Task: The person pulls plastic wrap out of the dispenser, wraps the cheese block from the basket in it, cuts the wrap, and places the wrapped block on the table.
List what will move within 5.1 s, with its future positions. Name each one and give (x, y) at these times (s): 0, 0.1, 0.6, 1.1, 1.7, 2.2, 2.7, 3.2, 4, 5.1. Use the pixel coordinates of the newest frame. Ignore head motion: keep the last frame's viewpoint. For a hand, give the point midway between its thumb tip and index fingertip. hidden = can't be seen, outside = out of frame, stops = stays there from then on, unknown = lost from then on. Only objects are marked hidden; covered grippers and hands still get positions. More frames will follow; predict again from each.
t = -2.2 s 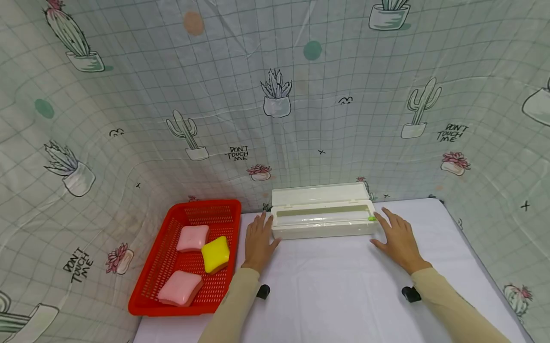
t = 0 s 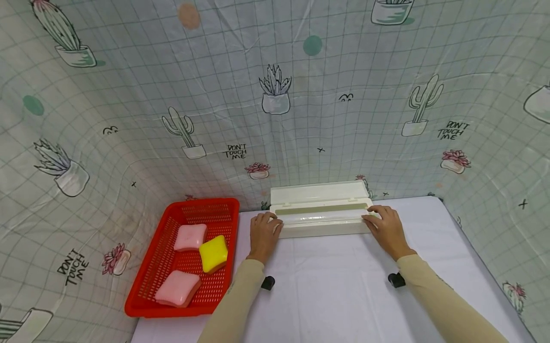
clear plastic wrap sheet: (322, 219) (322, 219) (323, 219) (323, 215) (323, 209) (322, 205) (322, 201) (322, 197) (322, 189) (322, 182)
right hand: (364, 218) (365, 219) (366, 216) (367, 207) (370, 197) (373, 191) (375, 183) (376, 175) (378, 161) (382, 141)

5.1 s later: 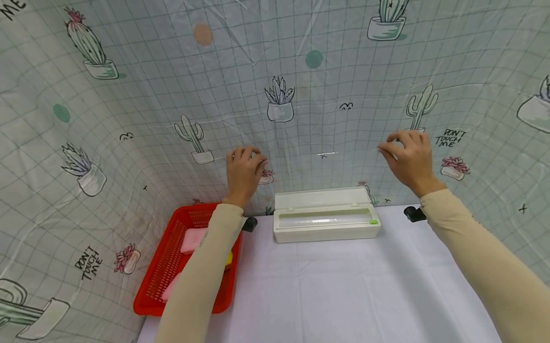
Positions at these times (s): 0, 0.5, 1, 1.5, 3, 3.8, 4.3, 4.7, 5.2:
clear plastic wrap sheet: (324, 186) (324, 182) (325, 178) (325, 175) (329, 207) (335, 269) (339, 288) stops
left hand: (268, 160) (267, 151) (265, 144) (264, 140) (263, 206) (282, 312) outside unknown
right hand: (380, 147) (381, 138) (383, 131) (385, 125) (410, 193) (402, 308) outside outside outside

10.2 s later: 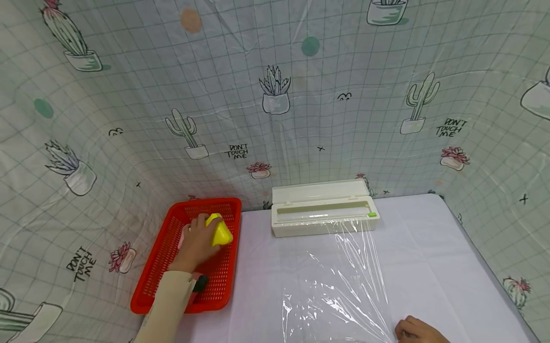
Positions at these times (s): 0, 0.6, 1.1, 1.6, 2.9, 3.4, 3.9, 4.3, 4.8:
yellow cheese block: (218, 231) (253, 233) (286, 254) (312, 274) (337, 297) (335, 296) (330, 297) stops
left hand: (224, 232) (259, 236) (290, 255) (315, 275) (341, 298) (341, 295) (306, 308) (300, 342) (297, 330)
right hand: outside outside outside outside outside outside outside outside (397, 336)

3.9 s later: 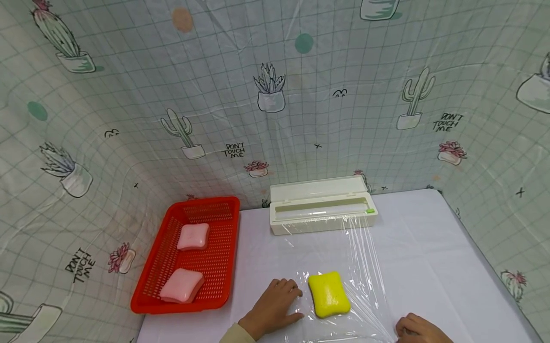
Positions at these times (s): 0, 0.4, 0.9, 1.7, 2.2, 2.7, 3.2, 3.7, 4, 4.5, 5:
clear plastic wrap sheet: (333, 277) (333, 277) (332, 276) (331, 270) (330, 270) (330, 270) (330, 270) (330, 270) (330, 270) (329, 268) (328, 265)
left hand: (305, 305) (299, 338) (296, 326) (293, 301) (294, 303) (291, 304) (304, 296) (326, 310) (326, 308) (325, 306) (323, 297)
right hand: outside outside (395, 331) (382, 296) (383, 293) (390, 293) (363, 290) (341, 305) (337, 302) (338, 298) (338, 290)

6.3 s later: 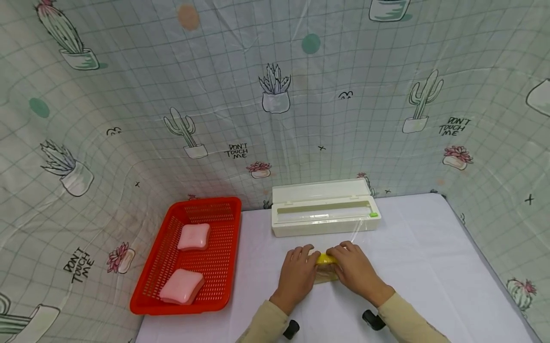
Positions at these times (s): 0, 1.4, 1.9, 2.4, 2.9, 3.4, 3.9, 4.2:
yellow cheese block: (325, 266) (321, 251) (322, 250) (323, 244) stops
left hand: (319, 258) (317, 251) (316, 250) (316, 252) (329, 244) (346, 232) (361, 224) (365, 219)
right hand: (330, 258) (326, 252) (325, 251) (357, 223) (371, 216) stops

